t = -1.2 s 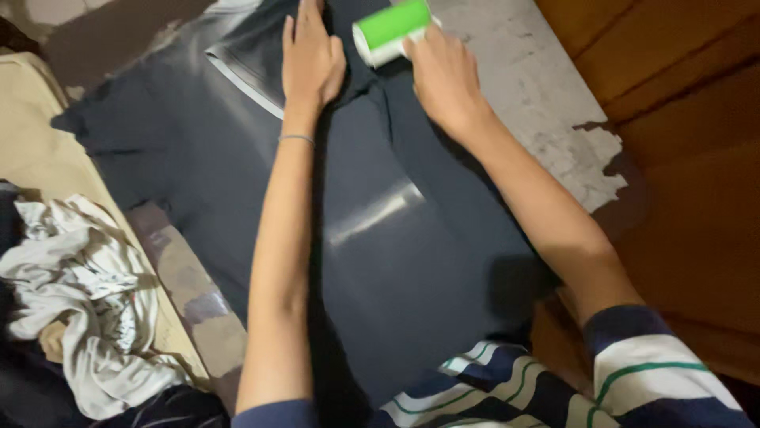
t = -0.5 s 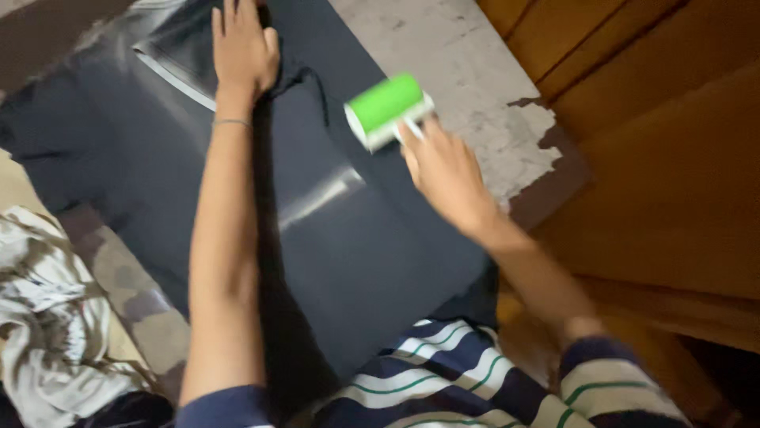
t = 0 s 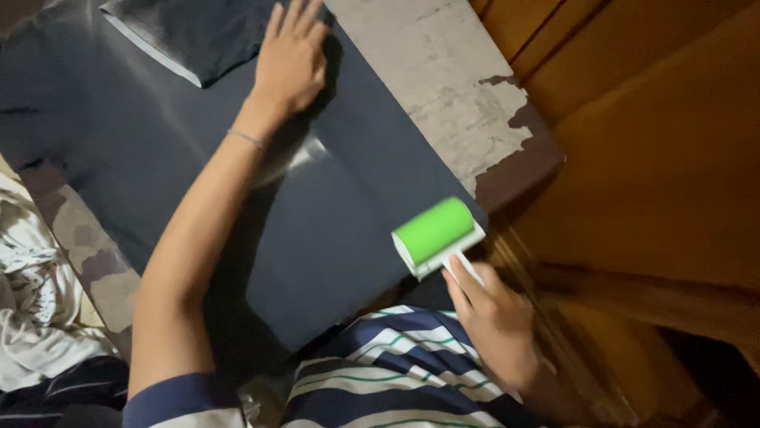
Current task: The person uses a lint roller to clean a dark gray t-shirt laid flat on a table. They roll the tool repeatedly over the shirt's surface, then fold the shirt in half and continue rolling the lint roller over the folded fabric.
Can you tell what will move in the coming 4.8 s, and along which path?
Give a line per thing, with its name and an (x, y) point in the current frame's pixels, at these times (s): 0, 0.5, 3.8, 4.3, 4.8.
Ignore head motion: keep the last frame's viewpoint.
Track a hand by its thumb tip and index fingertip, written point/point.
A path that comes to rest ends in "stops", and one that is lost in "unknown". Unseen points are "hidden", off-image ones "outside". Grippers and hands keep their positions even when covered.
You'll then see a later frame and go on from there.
green and white lint roller: (438, 239) (430, 199) (443, 149) (422, 134) (482, 215)
left hand: (319, 56)/(321, 32) (331, 78)/(329, 49) unknown
right hand: (444, 278)/(449, 252) (445, 241)/(447, 220) (451, 185)/(451, 166) (436, 168)/(435, 149) (497, 243)/(496, 221)

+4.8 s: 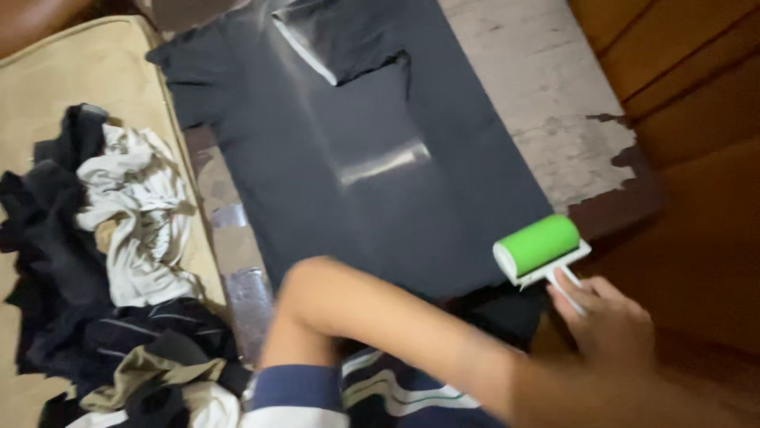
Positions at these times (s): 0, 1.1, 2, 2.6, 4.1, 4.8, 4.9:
green and white lint roller: (541, 252) (525, 285) (487, 227) (407, 68) (525, 274) (465, 164) (479, 186)
left hand: outside/(710, 397) (390, 123)/(384, 91) (376, 117)/(376, 78) (374, 118)/(367, 78) (378, 132)/(388, 105) (380, 127)/(381, 93) (380, 124)/(379, 90)
right hand: (552, 283)/(556, 261) (536, 331)/(537, 307) (502, 271)/(500, 245) (426, 114)/(418, 86) (539, 326)/(541, 291) (483, 216)/(479, 183) (498, 233)/(494, 203)

